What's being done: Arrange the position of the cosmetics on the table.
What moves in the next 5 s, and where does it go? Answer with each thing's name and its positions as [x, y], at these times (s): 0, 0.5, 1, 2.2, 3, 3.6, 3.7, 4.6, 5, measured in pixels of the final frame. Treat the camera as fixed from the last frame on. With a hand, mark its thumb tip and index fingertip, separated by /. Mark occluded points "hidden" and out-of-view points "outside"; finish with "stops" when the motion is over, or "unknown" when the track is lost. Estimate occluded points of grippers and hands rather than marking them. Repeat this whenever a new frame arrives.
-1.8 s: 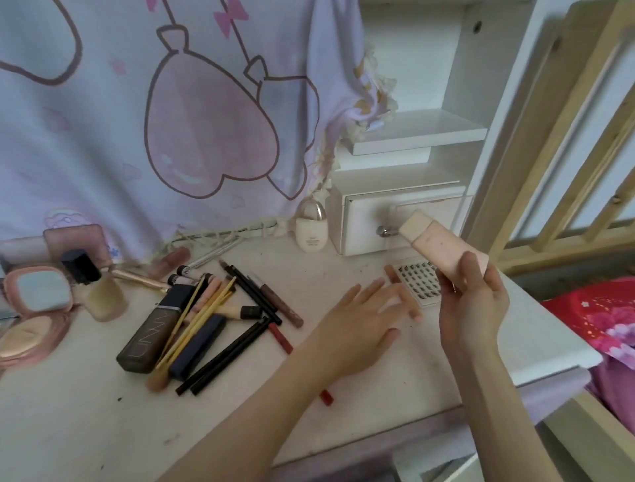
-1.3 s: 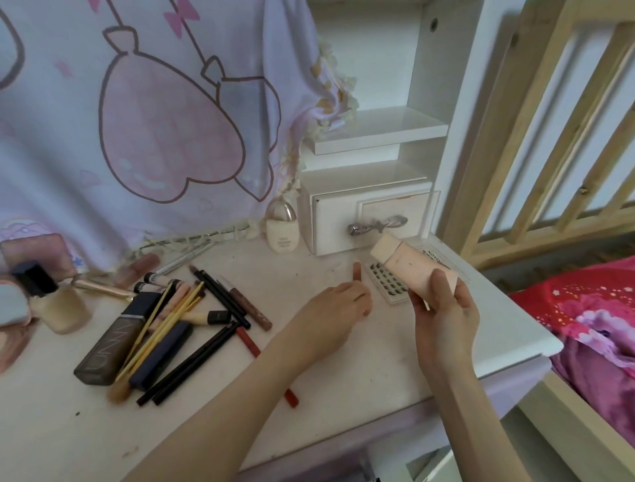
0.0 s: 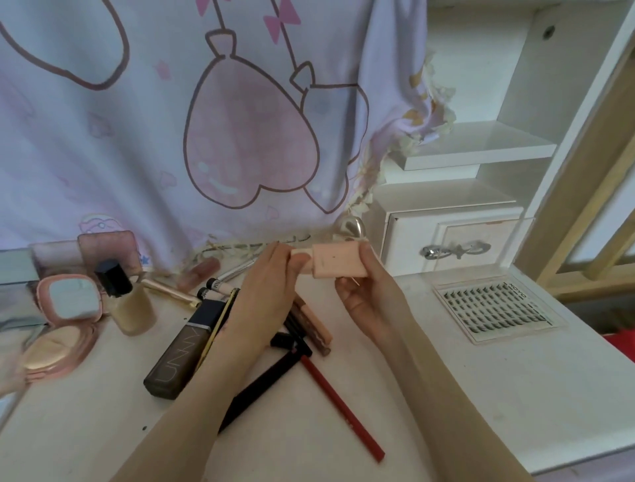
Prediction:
flat peach cosmetic bottle: [339, 260] [324, 265] [321, 264] [354, 249] [328, 276] [325, 271] [324, 271] [324, 265] [322, 267]
small peach bottle cap: [301, 261] [292, 264] [286, 260] [268, 260] [291, 270] [295, 267] [295, 267] [299, 266] [301, 266]
left hand: [303, 249]/[303, 259] [293, 269]/[295, 252] [287, 270]/[292, 248] [262, 252]/[265, 248] [295, 256]/[283, 253] [299, 270]/[290, 257] [300, 268]/[290, 254] [329, 283]/[321, 256] [300, 275]/[302, 253]
right hand: [357, 244]/[346, 244] [339, 252]/[328, 256] [330, 258]/[323, 259] [356, 245]/[344, 244] [331, 275]/[341, 255] [317, 281]/[335, 258] [322, 276]/[340, 255] [348, 259]/[364, 243] [337, 278]/[364, 255]

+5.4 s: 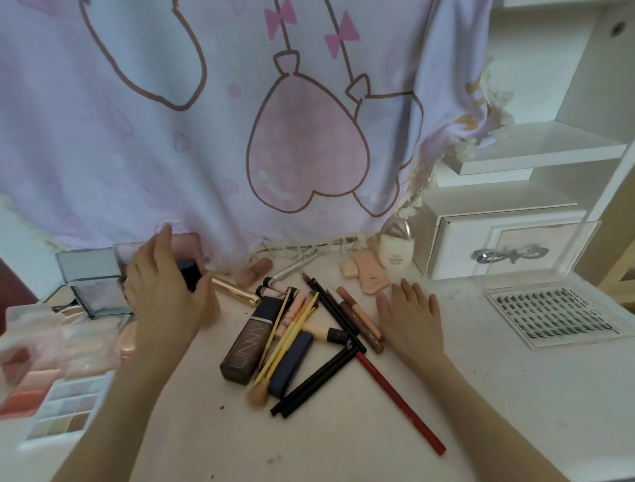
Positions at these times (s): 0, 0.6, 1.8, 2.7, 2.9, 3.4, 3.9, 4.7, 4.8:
beige foundation bottle with round black cap: [198, 291] [207, 275] [364, 296] [367, 303] [368, 299] [368, 301] [359, 301] [413, 271] [416, 270]
left hand: [206, 279]/[167, 232] [221, 271]/[206, 260] [357, 255]/[352, 238] [378, 256]/[369, 237] [355, 263]/[382, 252] [366, 251]/[373, 244] [361, 250]/[361, 253] [416, 249]/[434, 248] [434, 245]/[436, 241]
right hand: [381, 293]/[396, 277] [392, 285]/[393, 275] [370, 315]/[357, 318] [377, 307]/[351, 313] [384, 303]/[356, 312] [382, 306]/[349, 311] [361, 308]/[342, 302] [406, 284]/[409, 268] [410, 280]/[414, 266]

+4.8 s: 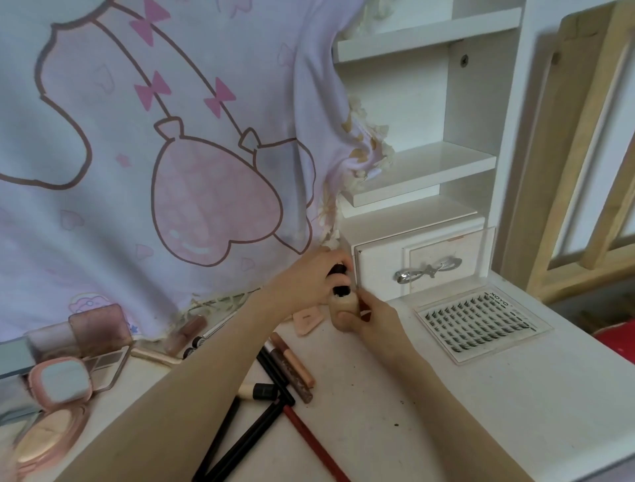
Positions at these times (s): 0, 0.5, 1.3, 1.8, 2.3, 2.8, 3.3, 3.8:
beige foundation bottle with round black cap: [343, 301] [346, 295] [348, 292] [350, 287] stops
brown UNNY pump bottle: [97, 478] [97, 478] [97, 478] [97, 478] [74, 469] [137, 452] [230, 414] [251, 420]
square black bottle cap: [160, 398] [160, 398] [160, 398] [160, 398] [141, 403] [173, 352] [235, 332] [242, 362]
left hand: [349, 275]/[352, 271] [358, 257]/[347, 251] [346, 260]/[343, 241] [190, 351]/[203, 331] [175, 409]/[174, 389] [239, 359]/[228, 336] [269, 323]/[254, 297] [263, 301]/[256, 326]
right hand: [338, 313]/[340, 298] [341, 310]/[349, 297] [351, 309]/[360, 296] [317, 338]/[324, 324] [285, 352]/[294, 345] [294, 345]/[289, 354] [282, 359]/[270, 356] [274, 386]/[270, 392]

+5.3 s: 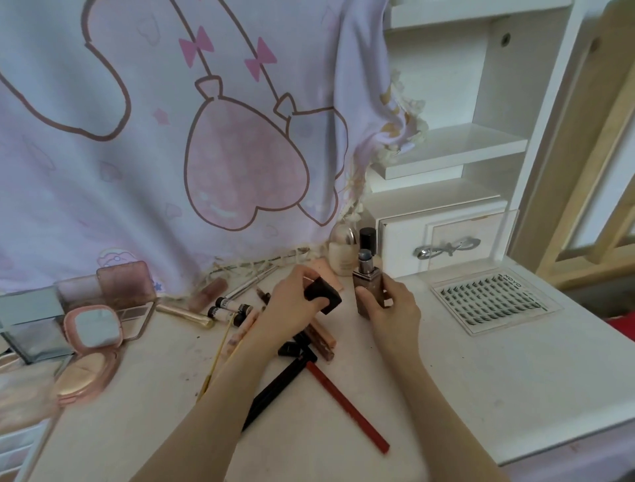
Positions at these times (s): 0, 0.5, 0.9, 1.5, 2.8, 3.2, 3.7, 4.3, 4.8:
peach lip crayon: [323, 334] [323, 334] [323, 334] [323, 334] [262, 281] [254, 280] [258, 283] [263, 287] [263, 287]
brown UNNY pump bottle: [368, 290] [362, 285] [357, 282] stops
square black bottle cap: [323, 295] [336, 297] stops
small beige concealer tube with black cap: [288, 349] [288, 349] [288, 349] [288, 349] [242, 302] [239, 305] [237, 285] [247, 329] [245, 321]
navy makeup stick: [237, 392] [237, 392] [237, 392] hidden [219, 325] [206, 329] [200, 332] stops
red makeup pencil: [347, 407] [347, 407] [347, 407] [347, 407] [257, 308] [251, 309] [241, 309] stops
pair of long black makeup pencils: [273, 393] [273, 393] [273, 393] [273, 393] [235, 325] [217, 336] [226, 346] stops
bunch of yellow makeup brushes: [214, 363] [214, 363] [214, 363] hidden [209, 293] [200, 300] [199, 320] stops
pair of black eyeliner pens: [304, 345] [304, 345] [304, 345] [304, 345] [249, 293] [243, 296] [247, 296] stops
left hand: [325, 295]/[319, 273] [333, 298]/[334, 272] [335, 298]/[337, 281] [279, 339]/[278, 313] [243, 334]/[237, 286] [218, 348]/[212, 300] [224, 331]/[205, 292] [224, 315]/[228, 333] [259, 331]/[242, 327]
right hand: [358, 286]/[365, 284] [364, 292]/[369, 275] [362, 293]/[365, 278] [333, 335]/[339, 317] [273, 306]/[276, 301] [251, 300]/[248, 281] [244, 286]/[244, 279] [247, 305]/[244, 331] [255, 299]/[265, 315]

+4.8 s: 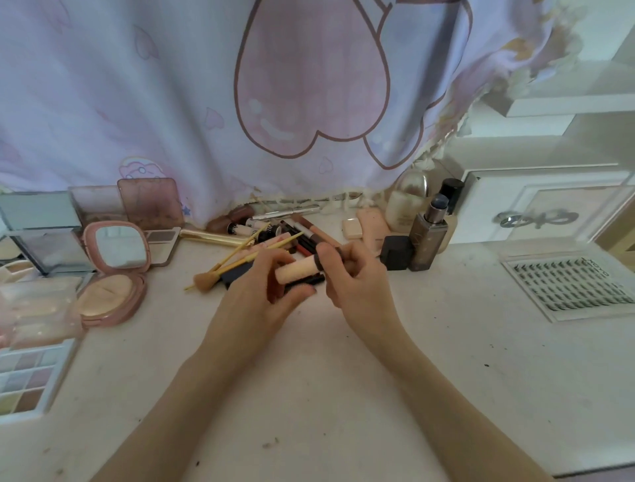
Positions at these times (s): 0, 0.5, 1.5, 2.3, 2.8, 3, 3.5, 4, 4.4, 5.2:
small beige concealer tube with black cap: [301, 268] [305, 276] [307, 272] [296, 250] [323, 251] [385, 252] [583, 309] [493, 244] [482, 243] [481, 243]
left hand: [317, 282]/[299, 275] [317, 287]/[302, 279] [304, 284]/[305, 273] [291, 265]/[298, 253] [300, 279]/[300, 257] [314, 301]/[312, 268] [315, 304]/[317, 270] [315, 302]/[320, 269] [314, 300]/[322, 266] [254, 278]/[246, 263]
right hand: [317, 244]/[326, 265] [320, 258]/[313, 258] [335, 246]/[333, 222] [310, 264]/[304, 253] [311, 262]/[313, 252] [374, 263]/[379, 253] [561, 315]/[565, 313] [490, 247]/[490, 246] [478, 243]/[481, 246] [335, 322]/[340, 289]

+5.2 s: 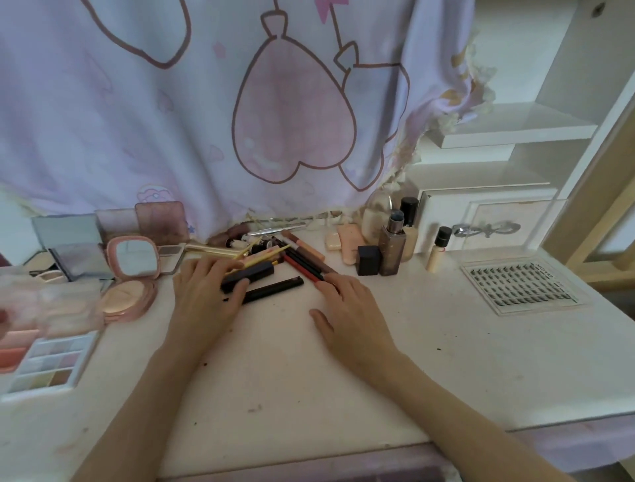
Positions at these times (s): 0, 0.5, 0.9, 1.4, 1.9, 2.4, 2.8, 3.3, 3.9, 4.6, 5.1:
navy makeup stick: [248, 275] [248, 274] [252, 276] [302, 296] [306, 299] [356, 308] [448, 306] [431, 295] [400, 295] [383, 292] [384, 288]
navy makeup stick cap: hidden hidden hidden [277, 289] [278, 290] [293, 289] [390, 307] [404, 292] [386, 298] [368, 294] hidden
left hand: [244, 279]/[239, 269] [240, 279]/[236, 263] [234, 277]/[237, 265] [285, 297]/[288, 277] [284, 297]/[292, 277] [293, 295]/[298, 278] [398, 302]/[386, 292] [421, 293]/[406, 286] [382, 300]/[386, 284] [359, 306]/[364, 281] [248, 288]/[254, 274]
right hand: [311, 316]/[316, 289] [290, 304]/[293, 267] [293, 297]/[299, 271] [294, 301]/[296, 283] [289, 302]/[293, 287] [336, 306]/[340, 300] [432, 299]/[442, 304] [429, 297]/[425, 281] [404, 302]/[400, 283] [393, 299]/[390, 278] [317, 275]/[311, 263]

